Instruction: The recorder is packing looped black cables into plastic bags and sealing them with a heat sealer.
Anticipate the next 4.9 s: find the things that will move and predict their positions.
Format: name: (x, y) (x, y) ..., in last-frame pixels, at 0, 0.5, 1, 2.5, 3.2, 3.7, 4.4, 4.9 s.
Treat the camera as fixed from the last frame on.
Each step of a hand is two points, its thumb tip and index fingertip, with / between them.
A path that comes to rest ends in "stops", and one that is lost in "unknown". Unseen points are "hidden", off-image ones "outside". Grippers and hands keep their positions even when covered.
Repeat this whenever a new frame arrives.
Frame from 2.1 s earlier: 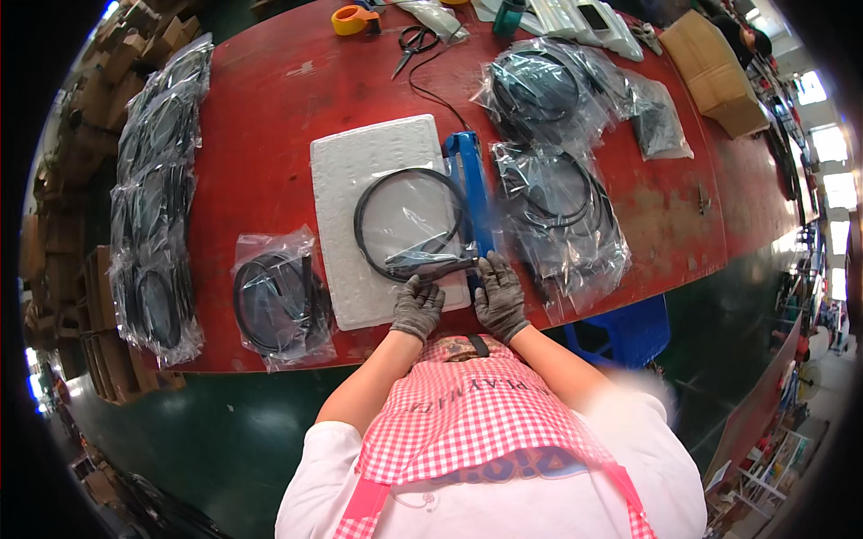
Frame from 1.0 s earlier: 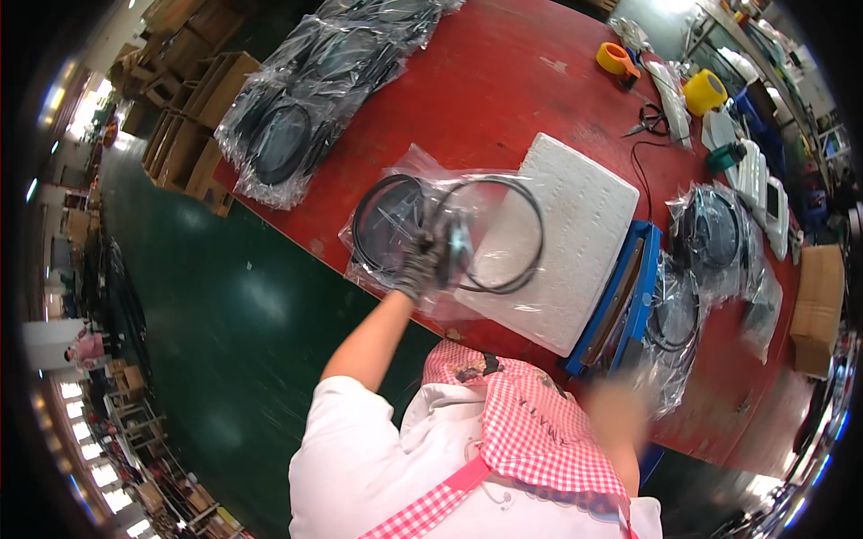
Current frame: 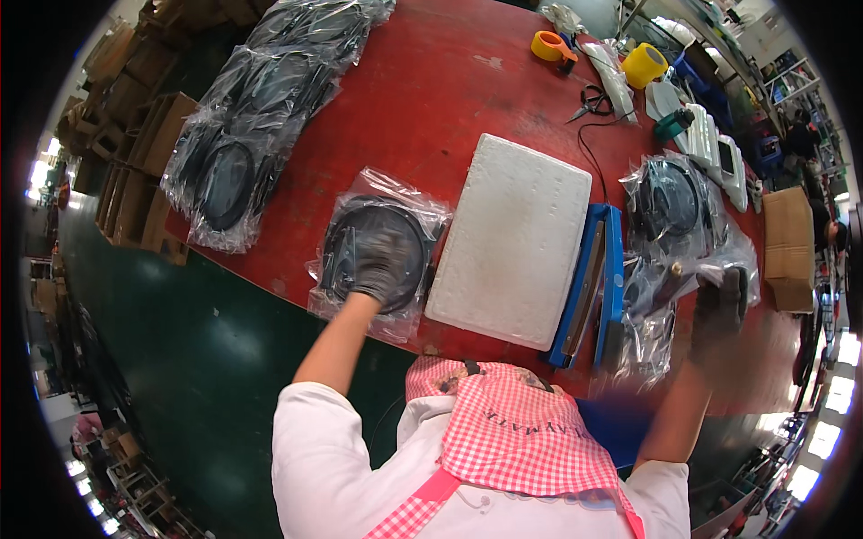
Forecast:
blue heat sealer: (593, 290) (593, 290) (593, 290) (590, 271) (593, 285) (593, 285) (593, 285) (604, 282)
bagged black cable: (681, 276) (541, 304) (533, 269) (527, 255) (498, 258) (359, 259) (339, 257) (339, 257)
bagged black cable: hidden (648, 319) (648, 319) (648, 319) (648, 319) (691, 285) (514, 314) (533, 264)
left hand: (404, 250)/(395, 249) (484, 286)/(485, 289) (498, 243)/(497, 246) (508, 276)/(506, 273) (482, 286)/(482, 280) (358, 282)/(364, 286) (464, 280)/(467, 281) (492, 237)/(491, 233)
right hand: (729, 283)/(727, 268) (605, 380)/(596, 377) (593, 339)/(585, 342) (569, 344)/(584, 323) (625, 343)/(611, 343) (706, 272)/(695, 284) (566, 380)/(563, 391) (608, 332)/(617, 316)

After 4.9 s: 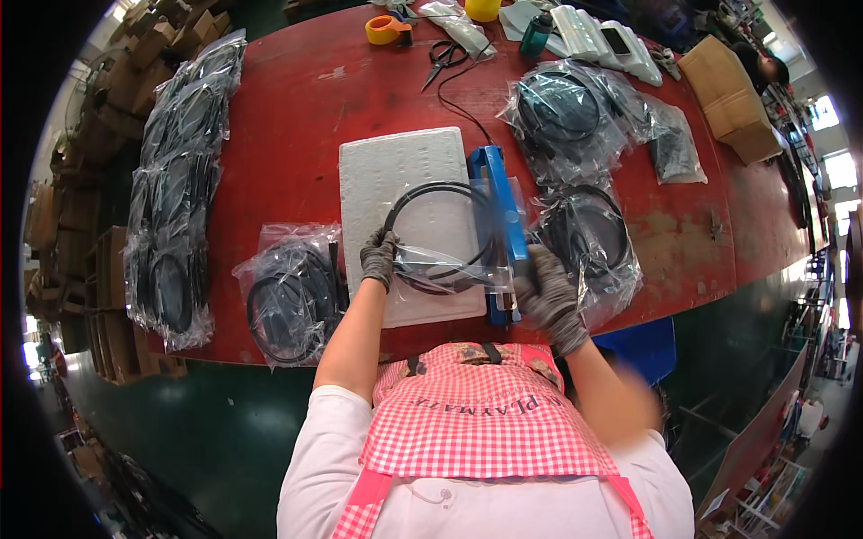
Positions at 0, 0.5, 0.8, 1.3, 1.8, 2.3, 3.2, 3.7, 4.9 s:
bagged black cable: (442, 239) (432, 241) (432, 238) (433, 233) (314, 273) (293, 302) (304, 287) stops
bagged black cable: (589, 243) (589, 243) (589, 243) (589, 243) (589, 243) (584, 231) (539, 264) (444, 272) (431, 244)
left hand: (392, 232)/(391, 229) (379, 278)/(372, 276) (424, 282)/(432, 286) (449, 262)/(456, 268) (286, 288)/(278, 281) (269, 331)/(257, 330) (374, 270)/(398, 272) (396, 272)/(399, 266) (407, 281)/(411, 280)
right hand: (524, 275)/(531, 254) (498, 302)/(491, 287) (497, 305)/(490, 290) (517, 291)/(520, 270) (590, 277)/(585, 282) (609, 250)/(608, 258) (566, 267)/(549, 247) (521, 315)/(526, 328) (496, 301)/(495, 286)

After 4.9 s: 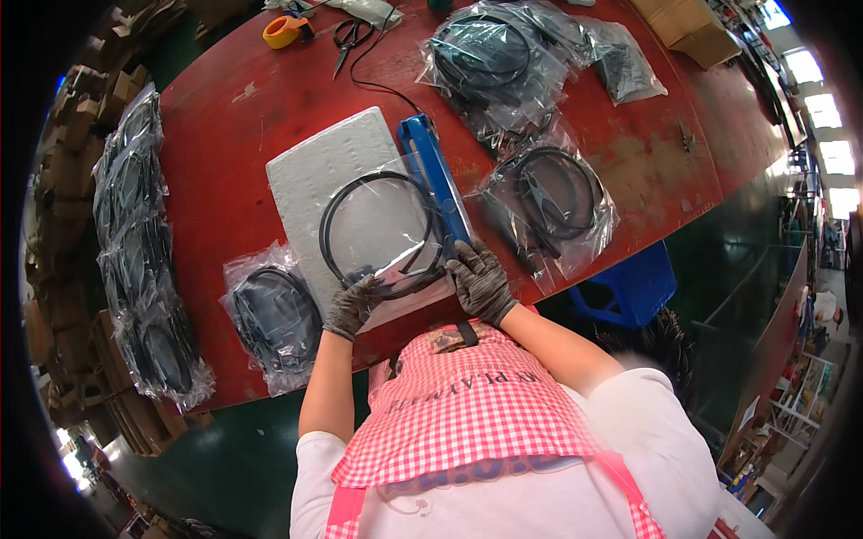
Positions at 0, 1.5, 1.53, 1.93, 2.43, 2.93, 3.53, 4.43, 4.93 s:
blue heat sealer: (434, 189) (448, 203) (448, 203) (448, 203) (448, 203) (433, 191) (430, 193) (400, 228) (400, 228)
bagged black cable: (383, 233) (275, 318) (275, 318) (275, 318) (275, 318) (275, 318) (275, 318) (275, 318) hidden
bagged black cable: (549, 205) (534, 154) (514, 170) (388, 288) (390, 227) (386, 233) (385, 231) (316, 236) (273, 305)
bagged black cable: hidden (538, 208) (538, 208) (538, 208) (538, 208) (538, 208) (538, 208) (538, 208) (558, 169)
left hand: (368, 279)/(374, 276) (324, 324)/(357, 330) (329, 321)/(368, 328) (345, 302)/(350, 297) (357, 250)/(352, 243) (354, 272)/(357, 269) (406, 272)/(412, 273) (316, 296)/(315, 282) (242, 329)/(228, 332)
right hand: (460, 276)/(455, 262) (577, 171)/(569, 179) (561, 207)/(553, 206) (465, 325)/(475, 331) (502, 230)/(504, 218) (465, 275)/(460, 247) (465, 275)/(460, 248) (546, 266)/(546, 274) (590, 156)/(581, 147)

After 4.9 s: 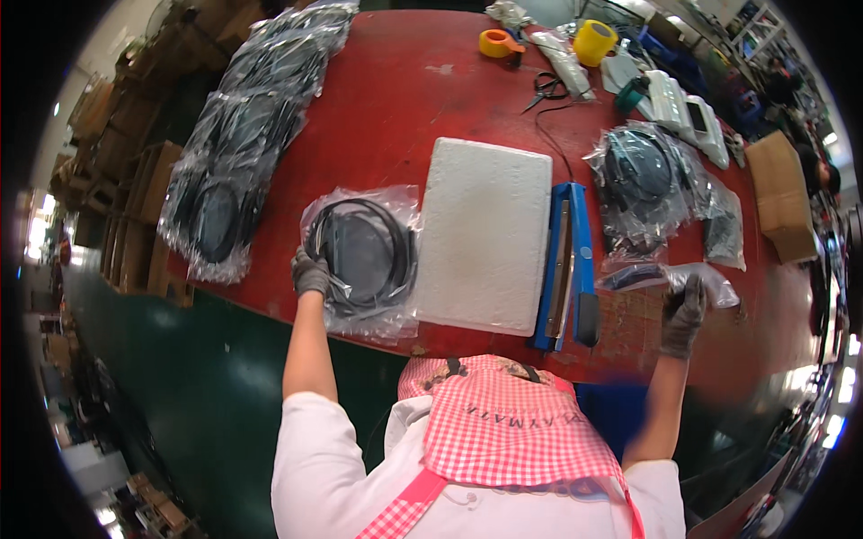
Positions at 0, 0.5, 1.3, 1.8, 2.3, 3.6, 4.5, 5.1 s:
bagged black cable: (667, 280) (534, 291) (497, 249) (498, 249) (501, 246) (346, 272) (350, 259) (350, 259)
bagged black cable: hidden hidden hidden hidden hidden (630, 215) (653, 183) (506, 284)
left hand: (318, 252)/(302, 245) (465, 283)/(476, 294) (454, 247)/(455, 247) (461, 285)/(464, 276) (473, 261)/(469, 255) (361, 298)/(362, 301) (467, 271)/(471, 281) (443, 290)/(447, 281)
right hand: (690, 282)/(685, 273) (577, 349)/(562, 352) (560, 317)/(580, 290) (549, 328)/(561, 303) (550, 328)/(561, 304) (615, 266)/(612, 269) (679, 186)/(676, 198) (608, 324)/(599, 327)

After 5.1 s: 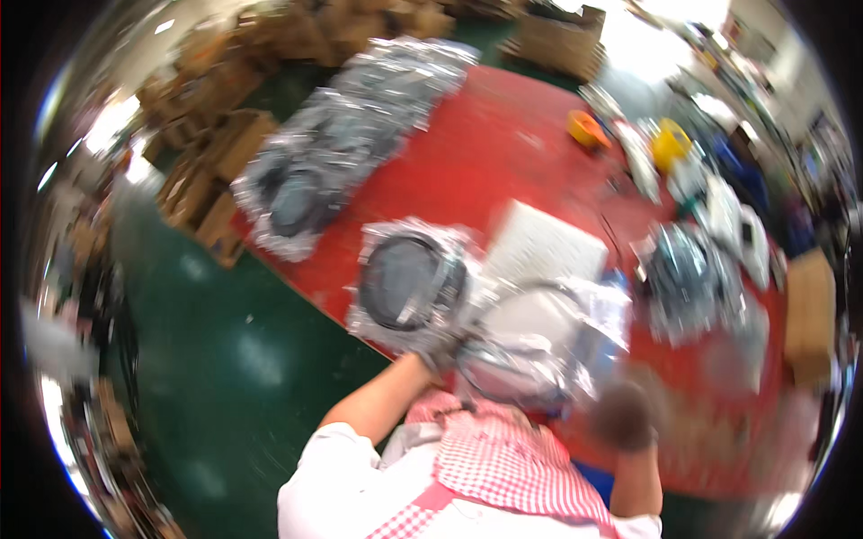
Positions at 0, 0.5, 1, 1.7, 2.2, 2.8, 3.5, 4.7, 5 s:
bagged black cable: (533, 344) (538, 339) (537, 326) (534, 321) (533, 315) (514, 316) hidden hidden hidden
stack of bagged cables: (411, 283) (411, 283) (411, 283) (411, 283) (411, 283) (411, 283) (410, 293) (415, 272) (415, 264)
left hand: (477, 336)/(482, 331) (503, 311)/(505, 309) (502, 296)/(499, 296) (525, 356)/(531, 362) (531, 347)/(537, 356) (492, 323)/(497, 326) (379, 295)/(357, 274) (372, 304)/(371, 288) (375, 295)/(370, 276)
right hand: (611, 397)/(602, 398) (578, 415)/(574, 420) (561, 395)/(580, 375) (557, 393)/(565, 378) (554, 391)/(560, 378) (564, 392)/(581, 371) (451, 308)/(469, 310) (434, 303)/(439, 319) (435, 286)/(437, 296)

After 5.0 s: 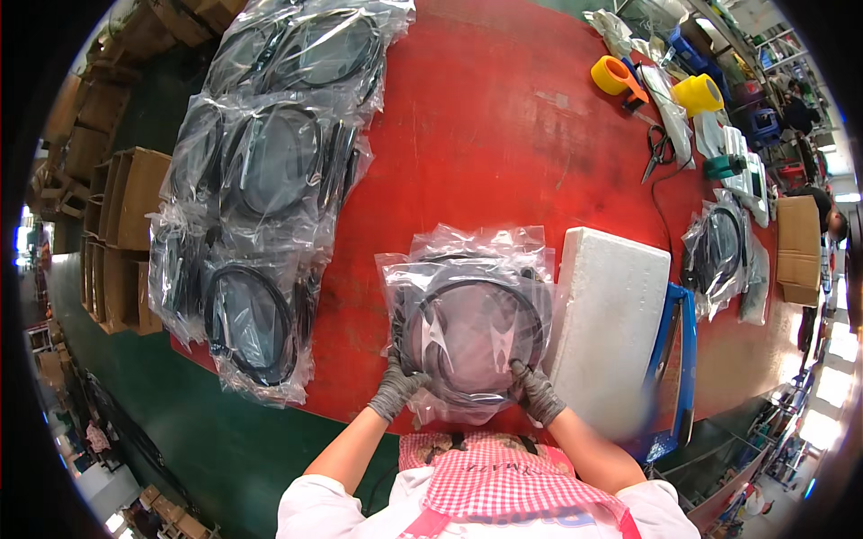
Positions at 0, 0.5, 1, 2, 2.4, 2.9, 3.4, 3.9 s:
stack of bagged cables: (468, 327) (434, 176) (424, 164) stops
loose heap of bagged cables: (719, 252) (719, 252) (719, 252) (716, 250) (702, 245) (702, 296) (698, 354) (698, 354)
bagged black cable: hidden hidden hidden (750, 248) (750, 248) (750, 248) (716, 297) (730, 287)
left hand: (425, 375)/(396, 341) (376, 211)/(354, 195) (454, 326)/(436, 301) (540, 388)/(527, 353) (521, 399)/(507, 368) (525, 397)/(509, 360) (527, 393)/(516, 353) (554, 378)/(544, 341)
right hand: (515, 361)/(511, 359) (469, 204)/(466, 222) (537, 345)/(531, 338) (729, 235)/(736, 230) (717, 208)/(723, 194) (715, 283)/(715, 256) (732, 333)/(732, 337) (760, 309)/(753, 313)

